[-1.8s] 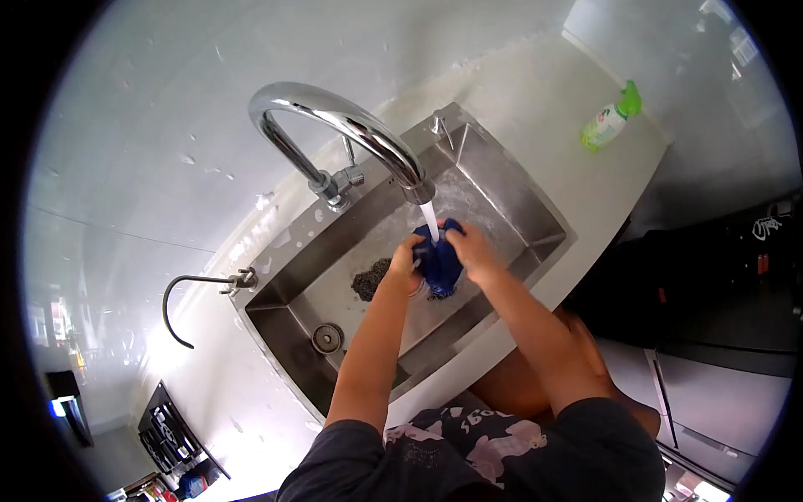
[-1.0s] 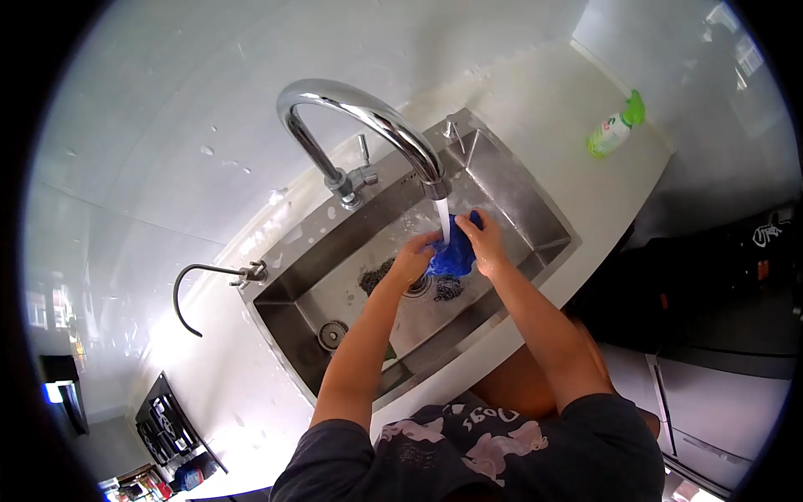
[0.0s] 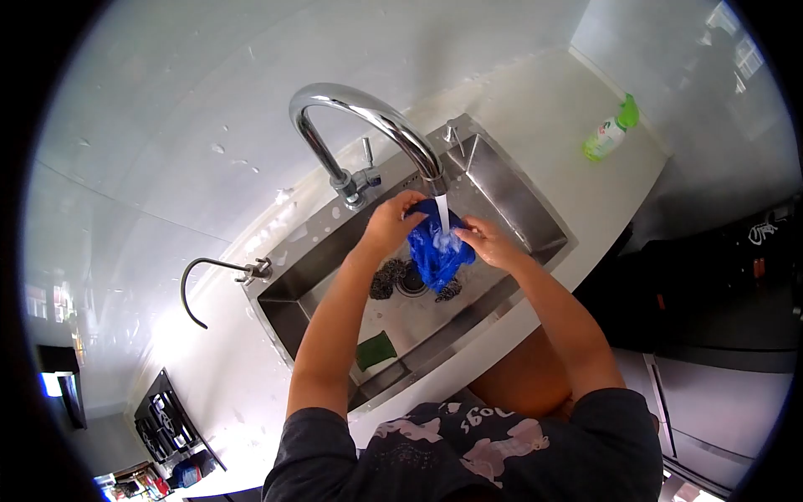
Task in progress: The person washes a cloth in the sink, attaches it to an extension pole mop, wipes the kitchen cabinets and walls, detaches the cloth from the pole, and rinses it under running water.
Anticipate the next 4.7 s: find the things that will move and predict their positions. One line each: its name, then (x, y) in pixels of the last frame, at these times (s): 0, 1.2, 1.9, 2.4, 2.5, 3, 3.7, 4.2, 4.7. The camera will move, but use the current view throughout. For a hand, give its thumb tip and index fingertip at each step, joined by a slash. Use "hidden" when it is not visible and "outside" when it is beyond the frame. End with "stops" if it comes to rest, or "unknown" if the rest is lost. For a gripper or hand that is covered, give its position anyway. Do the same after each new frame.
blue cloth: (438, 247) (444, 228) (362, 309) (347, 326) (335, 330) (326, 340) (338, 335) (314, 375) (313, 370)
left hand: (424, 218)/(425, 200) (372, 169)/(372, 155) (362, 319)/(352, 297) (332, 342)/(329, 320) (330, 333)/(338, 319) (341, 328)/(350, 326) (309, 336)/(308, 333) (308, 309)/(326, 304) (291, 336)/(321, 339)
right hand: (455, 235)/(458, 231) (451, 201)/(447, 207) (417, 290)/(402, 302) (356, 303)/(366, 285) (332, 322)/(337, 309) (325, 368)/(322, 357) (346, 301)/(344, 300) (306, 388)/(292, 382) (328, 430)/(321, 417)

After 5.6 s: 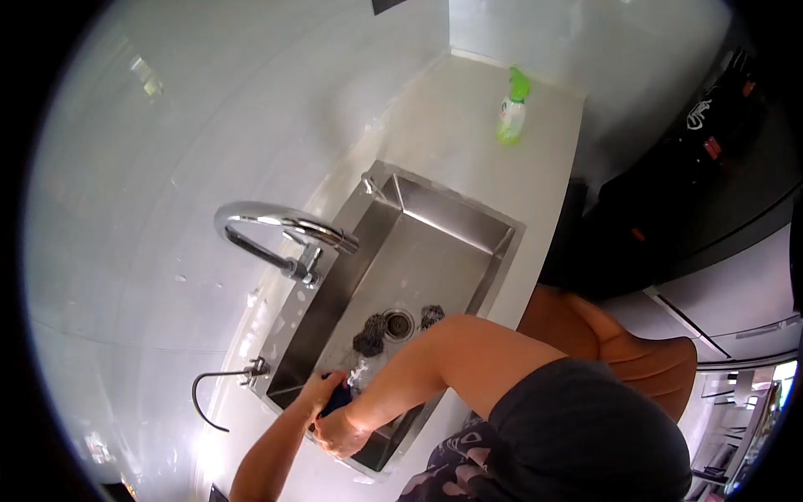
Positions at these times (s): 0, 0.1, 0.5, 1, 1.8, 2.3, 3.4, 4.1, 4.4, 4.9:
blue cloth: (336, 398) (335, 395) (331, 399) (327, 409) (362, 391) (362, 390) outside hidden hidden hidden
left hand: (349, 373)/(345, 387) (342, 368)/(342, 384) (310, 373)/(328, 384) (335, 375)/(335, 394) (373, 362)/(366, 370) (359, 363)/(354, 370) outside unknown
right hand: (343, 441)/(339, 437) (347, 439)/(340, 436) (344, 462)/(336, 464) (332, 456)/(326, 449) (343, 432)/(339, 426) (329, 429)/(328, 427) outside unknown

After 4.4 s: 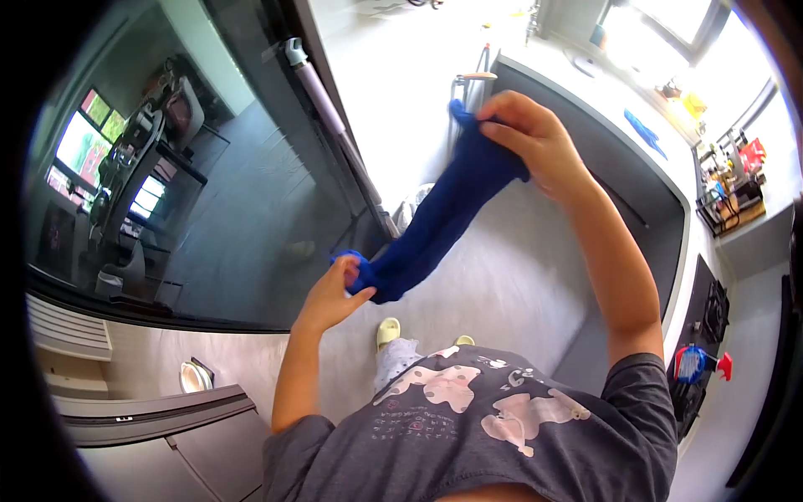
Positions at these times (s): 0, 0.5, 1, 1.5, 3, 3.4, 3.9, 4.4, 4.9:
blue cloth: (442, 213) (371, 99) (291, 264) (302, 228) (577, 408) (544, 397) (503, 464) (443, 499) (446, 472)
extension mop pole with lilac grip: (353, 161) (353, 161) (370, 166) (416, 214) (597, 406) (622, 412) (605, 430) (657, 436) (621, 491)
left hand: (371, 287)/(354, 255) (383, 244)/(393, 233) (301, 264)/(313, 257) (289, 248)/(306, 232) (620, 427)/(651, 414) (699, 496)/(700, 489) unknown
right hand: (487, 137)/(480, 127) (299, 0)/outside (346, 165)/(359, 138) (388, 195)/(403, 195) (620, 397)/(625, 392) (572, 392)/(566, 391) (525, 452)/(524, 455) (455, 485)/(448, 489) (421, 490)/(421, 493)

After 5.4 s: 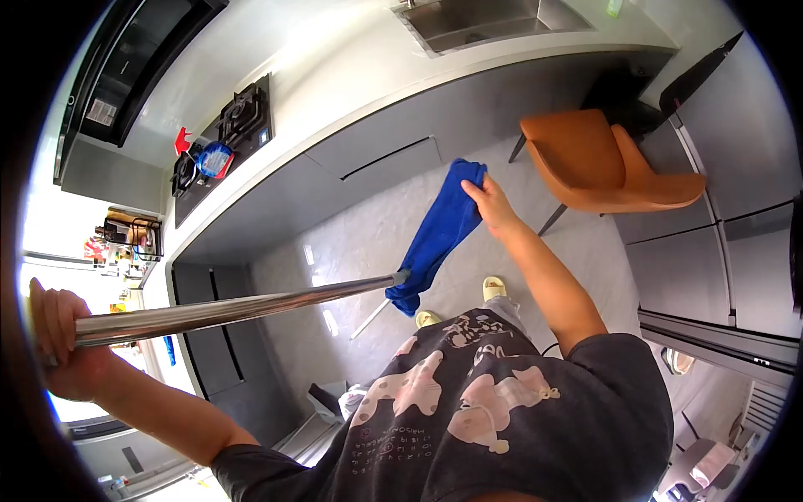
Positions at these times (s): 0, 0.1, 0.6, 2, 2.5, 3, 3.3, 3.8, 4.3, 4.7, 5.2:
blue cloth: (439, 232) (447, 226) (461, 221) (246, 357) (222, 335) (202, 313) (178, 317) (193, 303) (192, 313) (193, 315) (214, 284)
extension mop pole with lilac grip: (163, 321) (163, 324) (164, 312) (200, 211) (261, 69) outside outside outside outside outside hidden
right hand: (465, 184)/(460, 178) (478, 184)/(475, 173) (509, 181)/(511, 166) unknown

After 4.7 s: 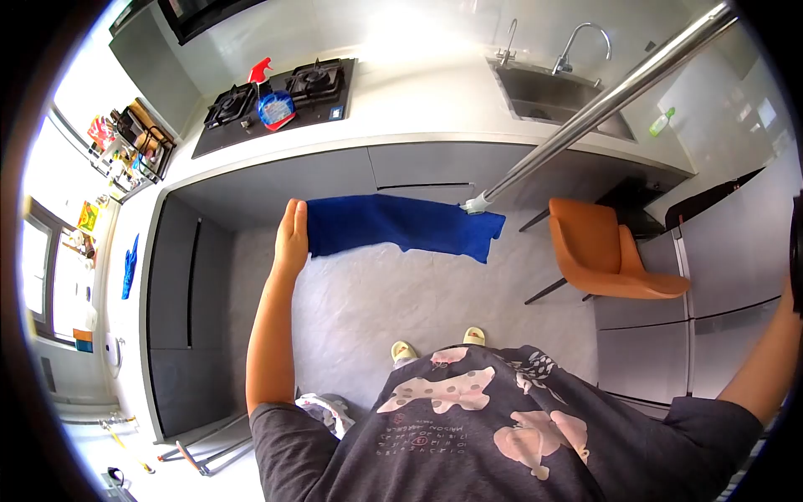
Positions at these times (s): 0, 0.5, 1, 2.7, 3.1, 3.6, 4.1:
blue cloth: (401, 225) (434, 205) (451, 237) (476, 237) (403, 237) (390, 0) hidden
extension mop pole with lilac grip: (665, 60) (688, 61) (684, 72) (653, 105) (642, 249) (583, 258) (625, 159)
left hand: (312, 206)/(310, 211) (368, 156)/(395, 155) (425, 290)/(426, 281) (514, 222)/(531, 244) (513, 214)/(518, 219) (568, 191)/(555, 187) (667, 75)/(640, 42)

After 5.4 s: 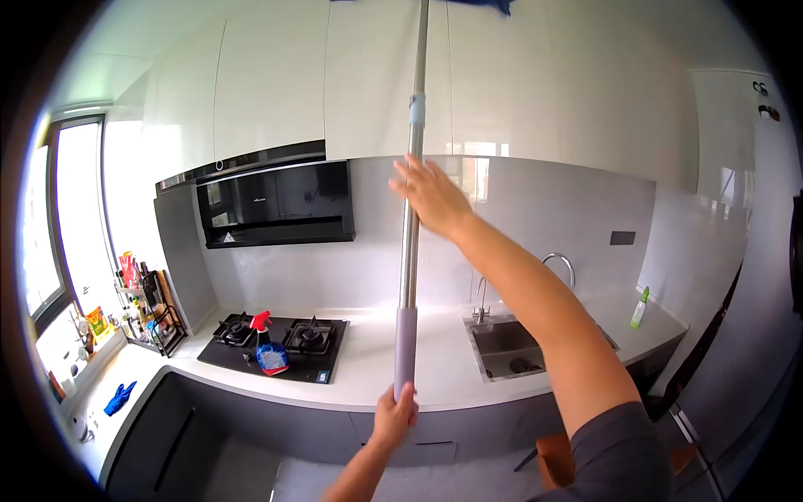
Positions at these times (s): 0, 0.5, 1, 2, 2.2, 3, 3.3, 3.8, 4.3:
blue cloth: (483, 4) (492, 40) hidden hidden (583, 114) (680, 122) (668, 170) (692, 163) (712, 157)
extension mop pole with lilac grip: (412, 207) (395, 247) hidden hidden (552, 318) (644, 270) (639, 328) (700, 211) (691, 269)
left hand: (409, 385)/(413, 399) (415, 422)/(408, 437) unknown
right hand: (414, 195)/(393, 182) (389, 251)/(388, 252) unknown

